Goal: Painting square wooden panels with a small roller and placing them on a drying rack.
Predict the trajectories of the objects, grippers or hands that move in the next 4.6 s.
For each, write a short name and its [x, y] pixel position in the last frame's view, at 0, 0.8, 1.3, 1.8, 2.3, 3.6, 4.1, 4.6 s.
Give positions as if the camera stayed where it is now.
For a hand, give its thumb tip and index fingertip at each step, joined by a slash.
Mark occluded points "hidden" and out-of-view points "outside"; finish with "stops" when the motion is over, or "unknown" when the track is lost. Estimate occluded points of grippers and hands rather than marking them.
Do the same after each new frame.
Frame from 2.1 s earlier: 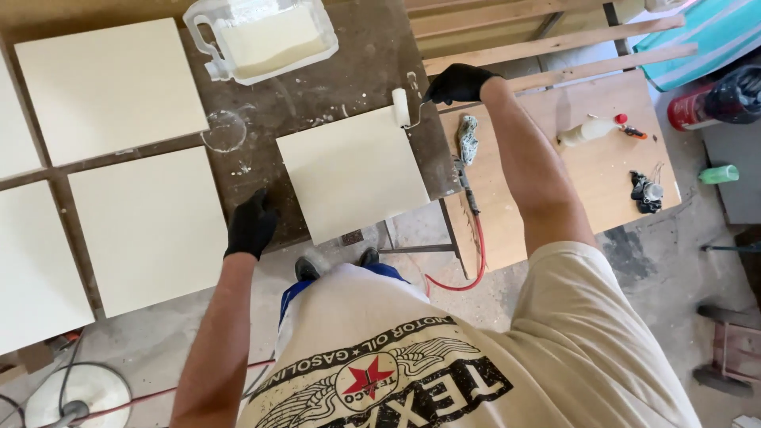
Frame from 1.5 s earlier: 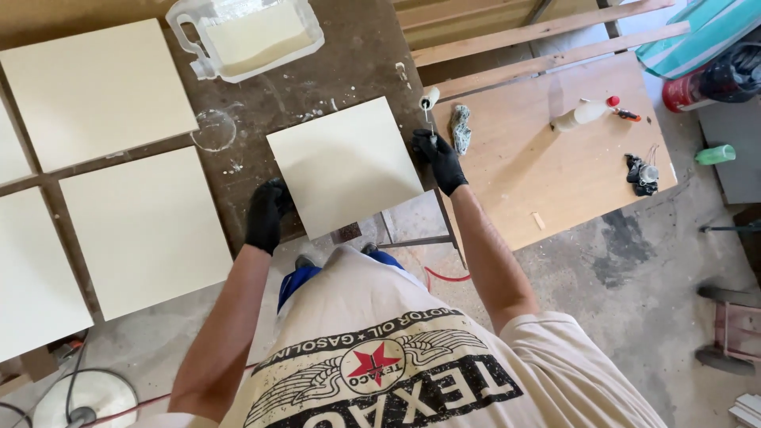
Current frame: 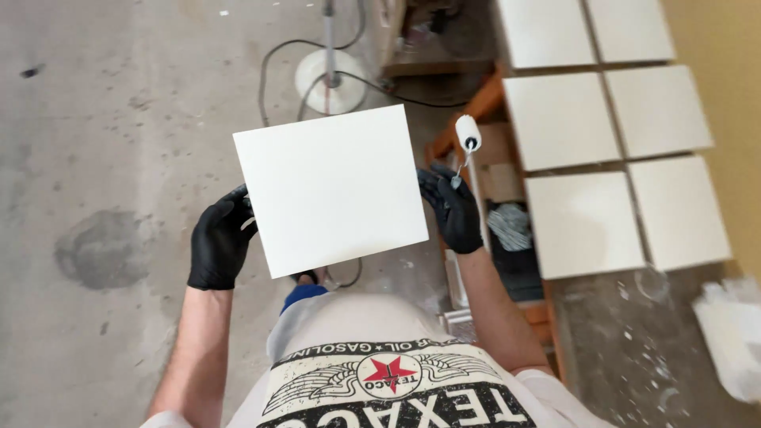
small paint roller: [468, 134] outside outside outside outside outside outside outside
square white wooden panel: [333, 189] outside outside outside outside outside outside outside
left hand: [231, 206]/[250, 187] outside outside outside outside outside outside outside
right hand: [440, 181]/[435, 166] outside outside outside outside outside outside outside

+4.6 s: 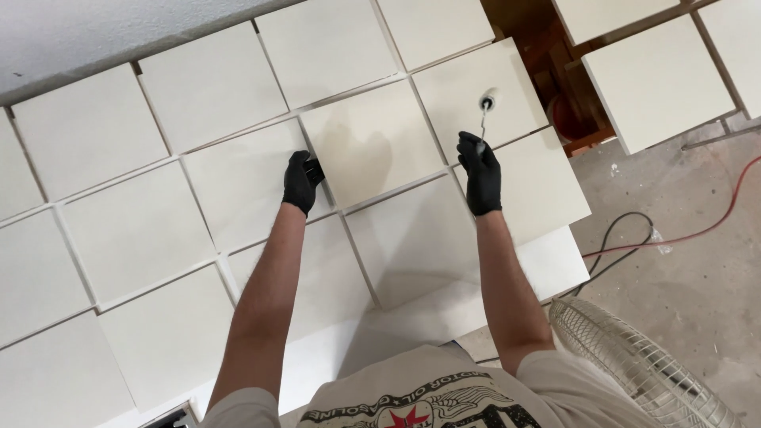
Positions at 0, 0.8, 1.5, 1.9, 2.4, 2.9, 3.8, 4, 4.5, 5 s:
small paint roller: [489, 100] [476, 128] [477, 127] [461, 83] outside outside outside outside outside outside
square white wooden panel: [326, 49] [326, 49] [326, 49] [326, 49] [326, 49] [335, 31] [335, 19] [330, 14] [327, 8] [386, 418]
left hand: [305, 151]/[310, 151] [305, 144]/[309, 150] [307, 145]/[311, 150] [296, 136]/[294, 135] [302, 77]/[296, 78] [305, 66]/[305, 75] [295, 68]/[293, 75] [294, 65]/[291, 70] [246, 157]/[249, 143] [273, 410]/[277, 397]
right hand: [466, 141]/[463, 132] [454, 172]/[452, 161] [457, 171]/[453, 161] [441, 126]/[439, 118] [381, 30]/[383, 25] [376, 32]/[381, 26] [372, 1]/outside outside [396, 32]/[397, 7] outside

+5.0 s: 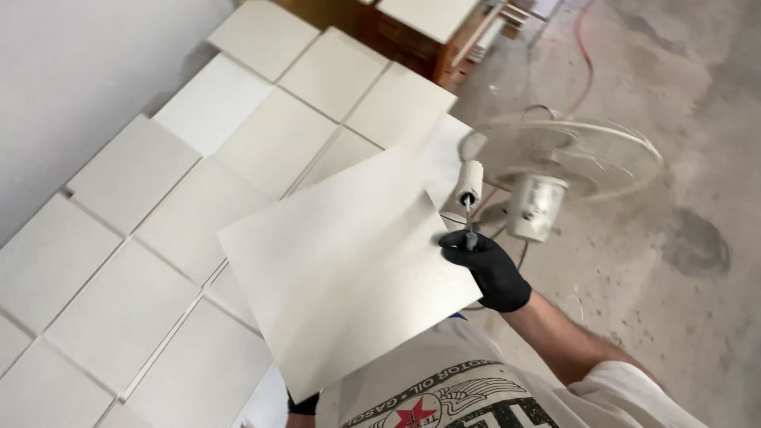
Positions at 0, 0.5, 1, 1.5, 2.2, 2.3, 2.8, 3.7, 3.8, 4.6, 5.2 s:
small paint roller: [470, 185] outside outside outside outside outside outside outside outside outside outside
square white wooden panel: [351, 269] outside outside outside outside outside outside outside outside outside outside
right hand: [447, 253]/[443, 241] outside outside outside outside outside outside outside outside outside outside

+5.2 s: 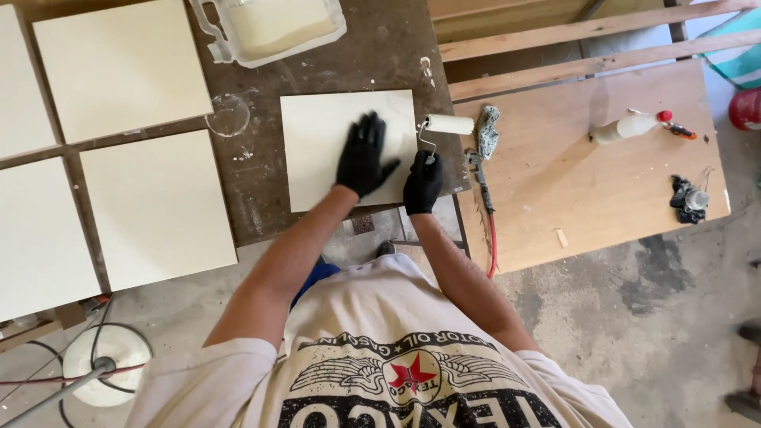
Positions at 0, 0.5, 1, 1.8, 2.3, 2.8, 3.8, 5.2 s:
small paint roller: [448, 125] [432, 117] [341, 171] [337, 195] [321, 204] [317, 173] [309, 132] [320, 204]
left hand: [400, 166]/[383, 126] [339, 198]/[302, 160] [325, 219]/[297, 185] [290, 206]/[271, 182] [286, 205]/[266, 182] [277, 205]/[260, 183] [269, 205]/[256, 184] [268, 207]/[252, 185]
right hand: [429, 153]/[426, 166] [413, 150]/[418, 157] [356, 207]/[358, 187] [343, 236]/[339, 213] [323, 241]/[323, 218] [317, 215]/[317, 191] [310, 173]/[309, 155] [333, 233]/[330, 223]

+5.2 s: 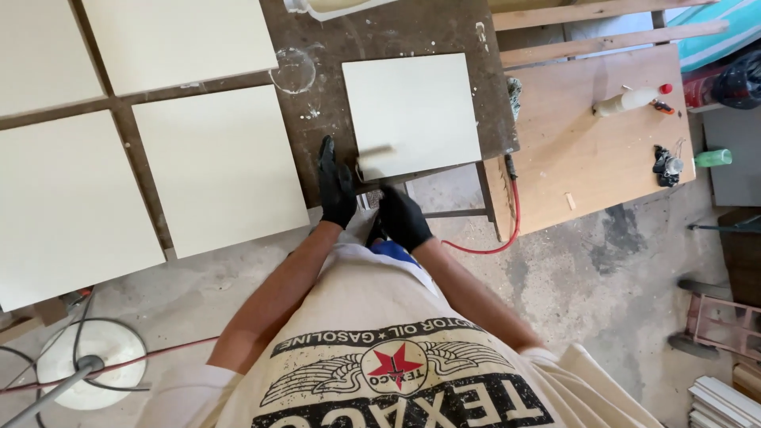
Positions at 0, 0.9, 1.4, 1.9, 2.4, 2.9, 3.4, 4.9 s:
small paint roller: [378, 160] [419, 154] [429, 151] [438, 148] [433, 151] [486, 144] [472, 153] [464, 119]
left hand: [342, 159]/[326, 137] [324, 153]/[316, 134] [327, 157]/[317, 137] [320, 152]/[318, 135] [318, 117]/[318, 101] [317, 119]/[319, 103] [332, 121]/[328, 102] [318, 121]/[320, 103]
right hand: [394, 188]/[387, 179] [442, 155]/[443, 148] [455, 155]/[454, 146] [471, 154]/[465, 146] [463, 150]/[460, 144] [511, 148]/[503, 145] [478, 185]/[478, 171] [465, 151]/[463, 141]

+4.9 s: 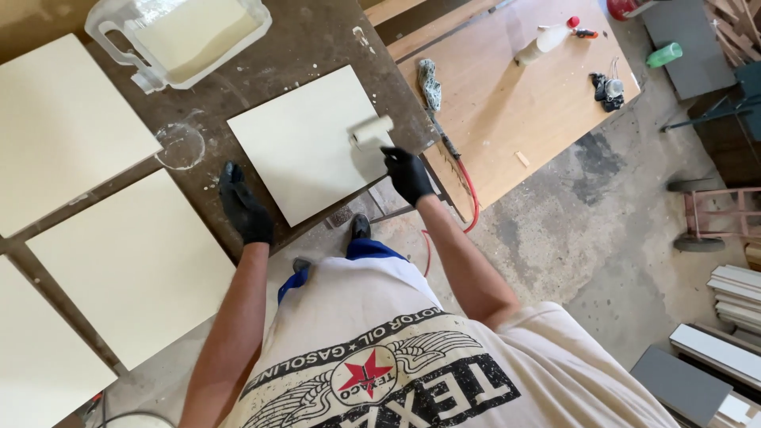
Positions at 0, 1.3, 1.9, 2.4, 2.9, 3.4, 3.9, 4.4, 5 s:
small paint roller: [372, 131] [345, 90] [349, 91] [350, 81] [346, 72] [378, 120] [286, 111] [266, 116] [245, 131]
left hand: [225, 187]/[223, 166] [221, 183]/[221, 168] [222, 184]/[220, 168] [223, 184]/[221, 168] [227, 185]/[222, 169] [225, 182]/[220, 167] [235, 185]/[223, 169] stops
right hand: [384, 162]/[380, 152] [361, 113]/[356, 107] [363, 115]/[360, 110] [362, 105]/[359, 100] [361, 104]/[358, 98] [405, 133]/[401, 128] [314, 101]/[319, 97] [290, 103]/[303, 103] [273, 118]/[285, 117]

